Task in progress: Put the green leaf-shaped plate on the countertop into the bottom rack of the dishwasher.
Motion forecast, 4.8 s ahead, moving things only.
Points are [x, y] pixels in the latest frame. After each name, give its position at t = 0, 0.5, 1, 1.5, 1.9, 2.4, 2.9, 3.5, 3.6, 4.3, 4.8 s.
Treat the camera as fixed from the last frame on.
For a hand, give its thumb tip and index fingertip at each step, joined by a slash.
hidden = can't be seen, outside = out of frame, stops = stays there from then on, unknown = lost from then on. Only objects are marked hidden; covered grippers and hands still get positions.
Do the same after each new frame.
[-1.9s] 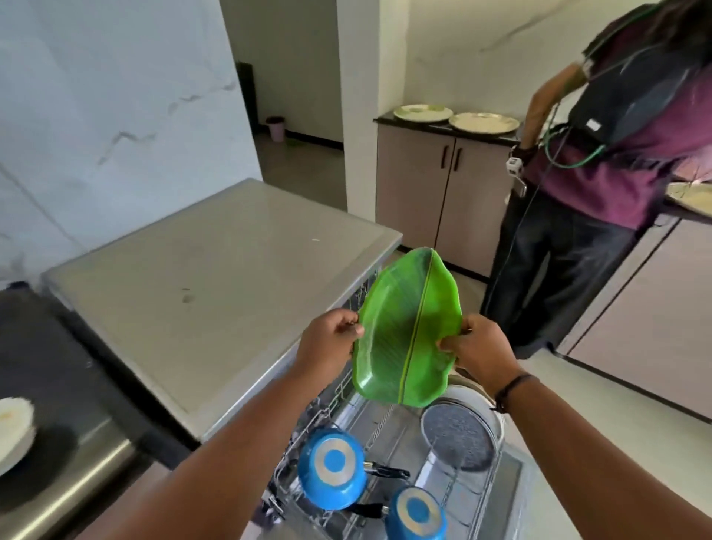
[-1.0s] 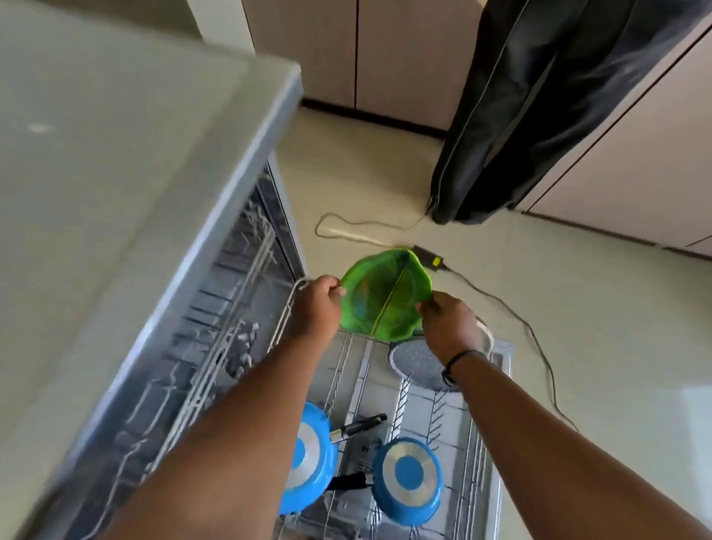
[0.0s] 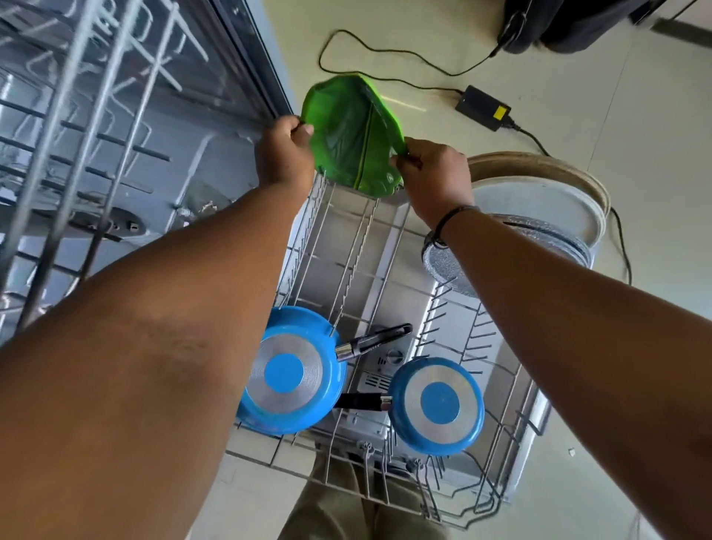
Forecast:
green leaf-shaped plate: [354, 135] [349, 107] [350, 112] [361, 157] stops
left hand: [306, 123]/[299, 122] [296, 116]/[296, 123] [298, 109]/[296, 110] [318, 140]/[311, 135] [338, 180]/[307, 149] [322, 443]/[287, 391] unknown
right hand: [398, 160]/[394, 171] [399, 121]/[398, 124] [398, 135]/[397, 147] [403, 181]/[404, 186] [404, 193]/[418, 170] [376, 414]/[374, 336] unknown

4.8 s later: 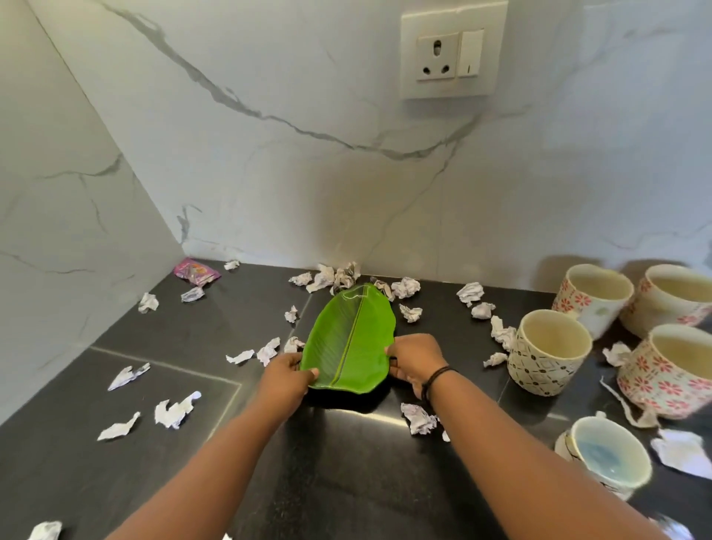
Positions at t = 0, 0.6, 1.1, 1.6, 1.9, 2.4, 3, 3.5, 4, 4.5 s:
green leaf-shaped plate: [349, 340] [429, 449] hidden hidden hidden hidden outside outside outside outside
left hand: [313, 377]/[312, 367] [346, 492]/[346, 459] unknown
right hand: [385, 355]/[382, 351] [521, 513]/[502, 491] unknown

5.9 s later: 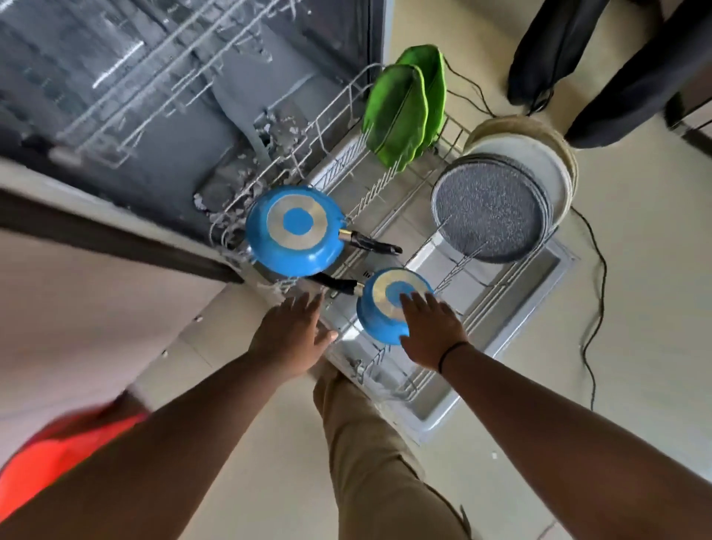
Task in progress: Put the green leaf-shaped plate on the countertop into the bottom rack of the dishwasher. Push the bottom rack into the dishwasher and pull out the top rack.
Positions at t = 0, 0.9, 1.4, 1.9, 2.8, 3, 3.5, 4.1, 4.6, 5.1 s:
large wire dishwasher rack: [392, 228] [392, 228] [392, 228] [371, 219] [261, 95] stops
wire dishwasher rack with spray arm: [145, 67] [145, 67] [145, 67] [145, 67] [145, 67] [145, 67] outside [333, 126] [365, 161] [363, 193]
left hand: [335, 329]/[320, 286] [438, 450]/[403, 452] [439, 370]/[449, 369] [413, 329]/[408, 326] [284, 110]/[265, 86] [239, 70]/[153, 2] [303, 96]/[250, 115] [444, 253]/[445, 263] [541, 326]/[492, 294] [369, 446]/[339, 363]
right hand: [401, 333]/[404, 289] [527, 364]/[526, 323] [555, 268]/[543, 274] [503, 269]/[488, 246] [326, 58]/[299, 28] [264, 4]/outside [326, 56]/[327, 36] [509, 176]/[511, 189] [585, 212]/[557, 226] [475, 267]/[446, 188]

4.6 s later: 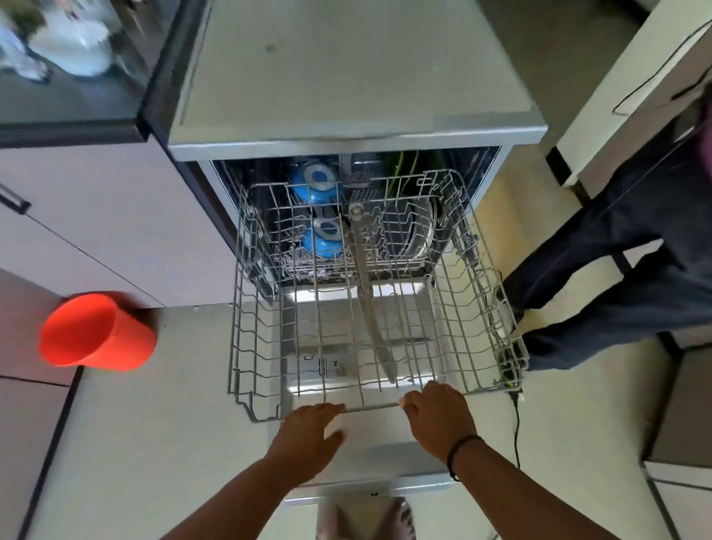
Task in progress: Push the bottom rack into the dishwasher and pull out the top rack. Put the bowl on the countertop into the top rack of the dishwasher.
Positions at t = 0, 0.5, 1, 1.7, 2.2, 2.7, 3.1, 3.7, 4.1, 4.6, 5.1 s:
white scalloped bowl: [73, 47] [73, 47] [73, 47] [72, 41] [100, 11] [152, 18] [318, 285] [420, 340] [439, 328] [434, 334] [430, 327]
left hand: [346, 427]/[346, 400] [240, 372]/[256, 351] outside [19, 26]/[35, 32] outside outside/[130, 11] [253, 166]/[299, 158] [389, 160]/[432, 118] [382, 160]/[427, 126] [396, 165]/[432, 123] [398, 167]/[433, 123]
right hand: [408, 399]/[404, 401] [323, 364]/[346, 334] [28, 192]/[79, 153] [69, 75]/[126, 23] [77, 37]/outside outside/[181, 26] [312, 273]/[338, 264] [434, 306]/[446, 346] [424, 302]/[455, 330] [421, 313]/[455, 337] [414, 309]/[451, 333]

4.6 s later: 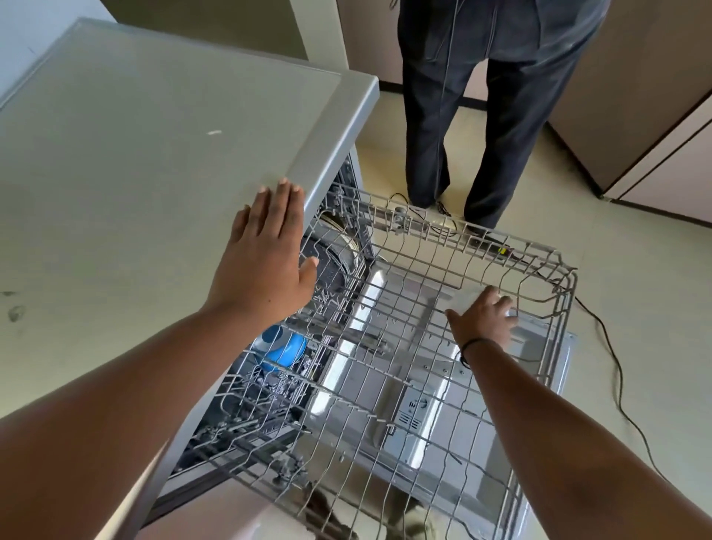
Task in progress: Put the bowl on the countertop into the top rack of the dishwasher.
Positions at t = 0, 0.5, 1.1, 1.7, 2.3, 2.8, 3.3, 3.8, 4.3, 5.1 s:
small white cup with floral rim: outside outside outside outside outside outside [421, 478] [470, 448] [441, 430] [438, 424]
left hand: [311, 257]/[293, 187] [315, 256]/[295, 186] [230, 416]/[194, 333] outside outside outside [224, 404]/[197, 326] [246, 346]/[225, 278] [242, 350]/[228, 281] [241, 349]/[226, 281]
right hand: [448, 313]/[490, 296] [447, 321]/[490, 300] [276, 391]/[343, 311] outside outside outside [410, 477]/[412, 438] [451, 460]/[486, 430] [420, 440]/[458, 412] [418, 433]/[458, 403]

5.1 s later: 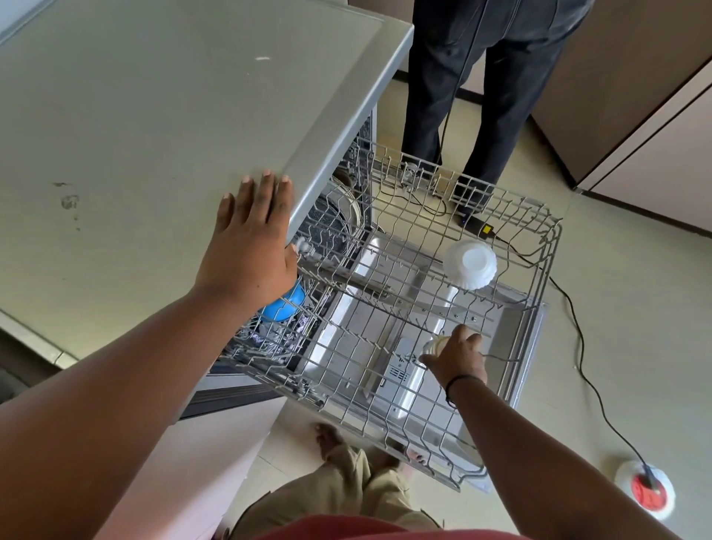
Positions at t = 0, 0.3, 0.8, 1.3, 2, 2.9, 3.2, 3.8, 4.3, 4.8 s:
small rounded white cup with blue inside: outside outside outside outside outside outside outside outside [341, 333] [465, 338]
left hand: [286, 248]/[280, 182] [287, 248]/[281, 182] [288, 248]/[280, 181] [289, 249]/[282, 182] [24, 505]/[16, 388] outside outside outside [202, 376]/[178, 284] [283, 286]/[270, 210]
right hand: [421, 358]/[456, 334] [421, 363]/[453, 335] [419, 361]/[451, 342] [420, 359]/[456, 332] [165, 329]/[239, 217] outside outside outside [338, 316]/[325, 302] [442, 331]/[468, 326]

